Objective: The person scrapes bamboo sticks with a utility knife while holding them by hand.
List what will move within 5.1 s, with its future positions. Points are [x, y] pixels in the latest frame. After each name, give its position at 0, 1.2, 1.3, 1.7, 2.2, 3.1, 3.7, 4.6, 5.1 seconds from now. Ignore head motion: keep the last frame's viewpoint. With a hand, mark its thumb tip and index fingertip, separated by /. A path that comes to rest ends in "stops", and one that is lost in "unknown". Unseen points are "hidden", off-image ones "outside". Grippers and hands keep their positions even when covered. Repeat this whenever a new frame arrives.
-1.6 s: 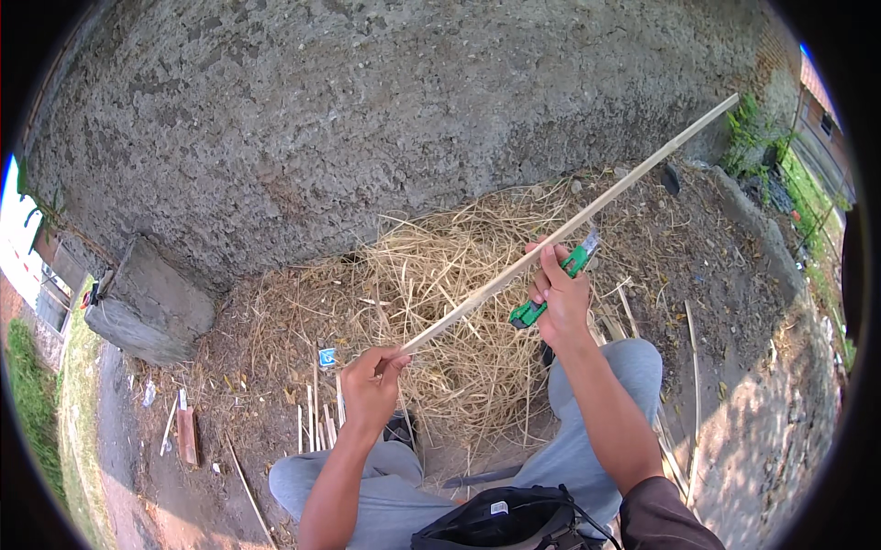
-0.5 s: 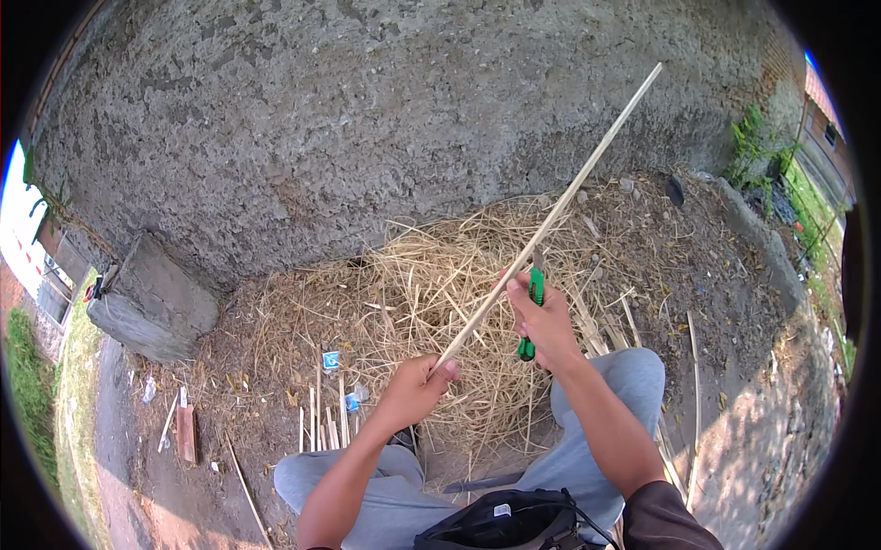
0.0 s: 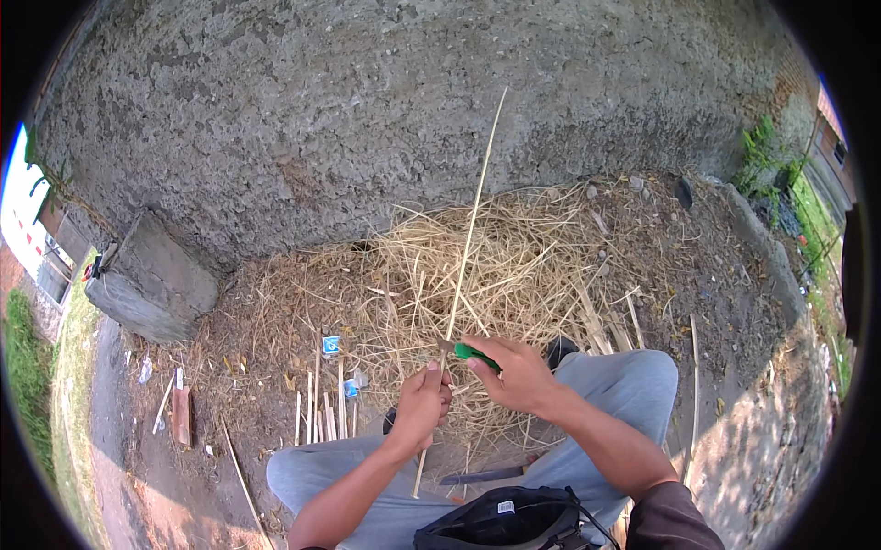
long bamboo strip: [456, 296] [453, 295] [454, 298] [510, 312] [464, 319] [450, 337] [441, 394] [391, 410] [385, 354]
green utility knife: [475, 356] [479, 346] [481, 339] [555, 268] [475, 379] [491, 344] [505, 331] [518, 307] [526, 291]
left hand: [434, 364]/[448, 384] [432, 371]/[437, 392] [435, 377]/[437, 398] [432, 440]/[429, 458] [406, 431]/[415, 452] [395, 478]/[392, 492] [370, 541]/[364, 542] outside [275, 535]/outside
right hand: [475, 359]/[467, 336] [463, 352]/[465, 344] [468, 342]/[472, 334] [547, 265]/[551, 264] [470, 377]/[474, 370] [470, 342]/[472, 333] [491, 328]/[495, 326] [559, 303]/[564, 311] [506, 252]/[501, 281]

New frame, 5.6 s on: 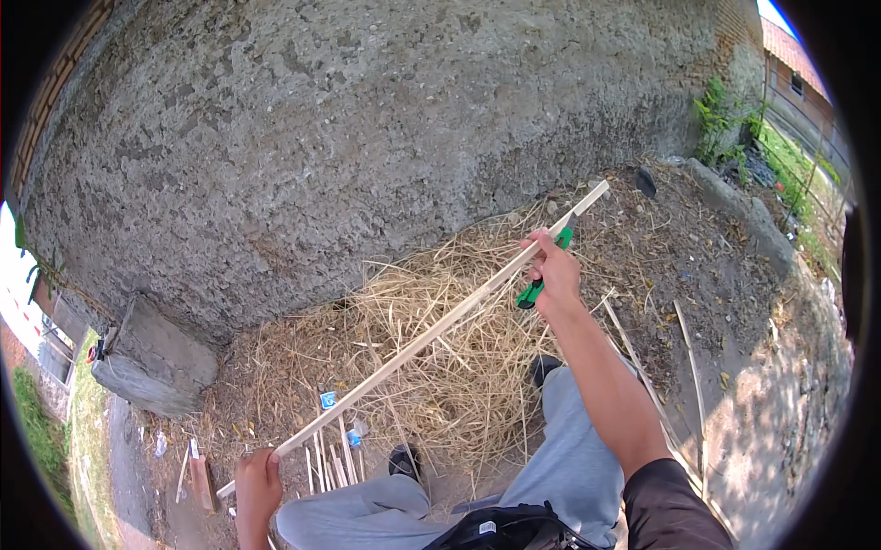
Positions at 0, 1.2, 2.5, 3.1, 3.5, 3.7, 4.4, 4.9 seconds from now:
long bamboo strip: [420, 342] [429, 331] [403, 324] [409, 325] [414, 327] [427, 349] [407, 398] [408, 408]
green utility knife: [546, 265] [575, 255] [550, 269] [548, 270] [529, 274] [503, 295] [445, 363] [431, 392]
left hand: [279, 457]/[275, 458] [356, 383]/[352, 376] [305, 383]/[301, 378] [310, 389]/[304, 389] [316, 401]/[300, 380] [363, 415]/[339, 372] [402, 403]/[413, 420] [402, 407]/[414, 432]
right hand: [541, 231]/[531, 238] [584, 218]/[576, 225] [553, 230]/[539, 239] [553, 235]/[537, 237] [538, 240]/[521, 243] [504, 261]/[486, 268] [444, 360]/[449, 352] [427, 399]/[428, 388]

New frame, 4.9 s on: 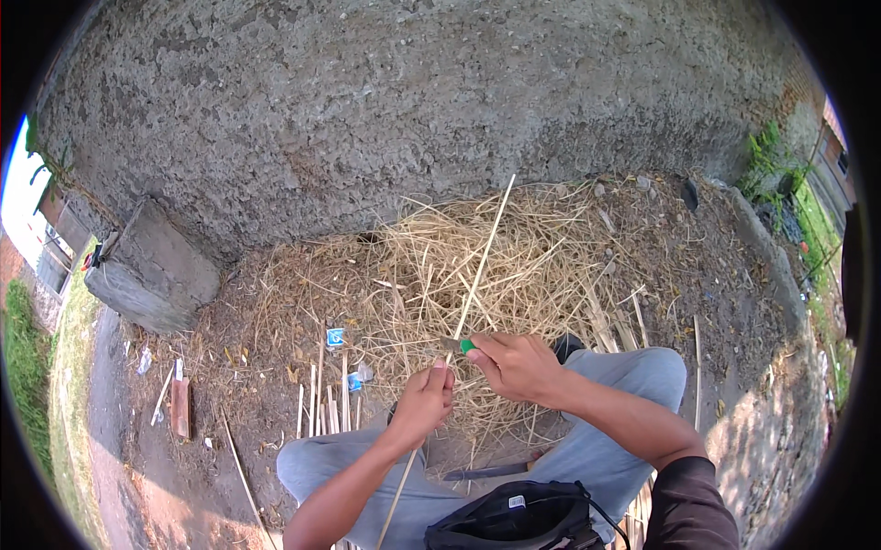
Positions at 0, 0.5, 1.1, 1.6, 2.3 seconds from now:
long bamboo strip: [447, 362] [462, 391] [452, 372] [455, 368] [466, 393]
green utility knife: [479, 348] [534, 276] [490, 363] [499, 323] [544, 303]
left hand: [441, 360]/[449, 390] [450, 401]/[446, 426] [443, 381]/[447, 405] [451, 378]/[449, 401] [444, 432]/[439, 452]
right hand: [475, 355]/[475, 342] [523, 286]/[528, 285] [484, 360]/[492, 355] [493, 322]/[495, 322] [534, 308]/[537, 306]

